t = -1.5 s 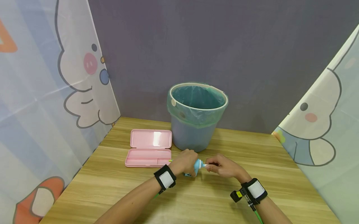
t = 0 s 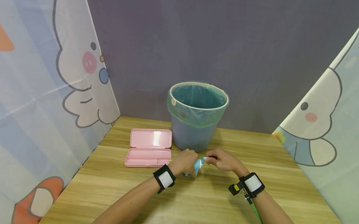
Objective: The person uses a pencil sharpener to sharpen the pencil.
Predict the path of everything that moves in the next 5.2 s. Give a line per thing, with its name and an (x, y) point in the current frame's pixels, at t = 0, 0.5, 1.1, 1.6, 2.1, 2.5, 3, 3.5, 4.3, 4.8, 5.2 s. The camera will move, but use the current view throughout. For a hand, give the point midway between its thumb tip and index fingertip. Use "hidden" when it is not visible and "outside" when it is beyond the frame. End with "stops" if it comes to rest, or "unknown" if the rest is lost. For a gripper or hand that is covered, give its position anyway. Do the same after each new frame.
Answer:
right hand: (208, 165) (207, 162) (206, 159) (205, 160) (205, 160) (205, 161) (204, 164) (204, 167) (204, 175) (204, 177) (205, 180)

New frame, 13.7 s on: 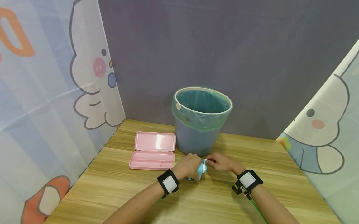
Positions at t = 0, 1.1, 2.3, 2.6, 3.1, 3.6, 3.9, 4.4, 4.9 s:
right hand: (208, 167) (207, 170) (208, 180) (208, 182) (208, 185) (209, 187) stops

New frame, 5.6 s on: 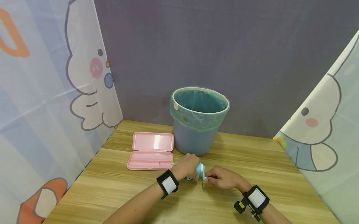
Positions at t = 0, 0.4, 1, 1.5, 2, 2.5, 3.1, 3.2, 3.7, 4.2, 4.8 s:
right hand: (210, 186) (211, 184) (211, 182) (211, 182) (211, 179) (211, 174) (211, 171) (211, 170) (211, 167) stops

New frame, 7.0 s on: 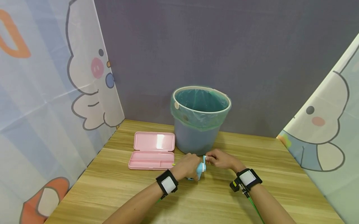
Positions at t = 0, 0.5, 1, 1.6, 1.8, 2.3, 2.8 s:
right hand: (207, 164) (207, 166) (207, 168) (207, 171) (206, 173) (208, 178) (207, 180)

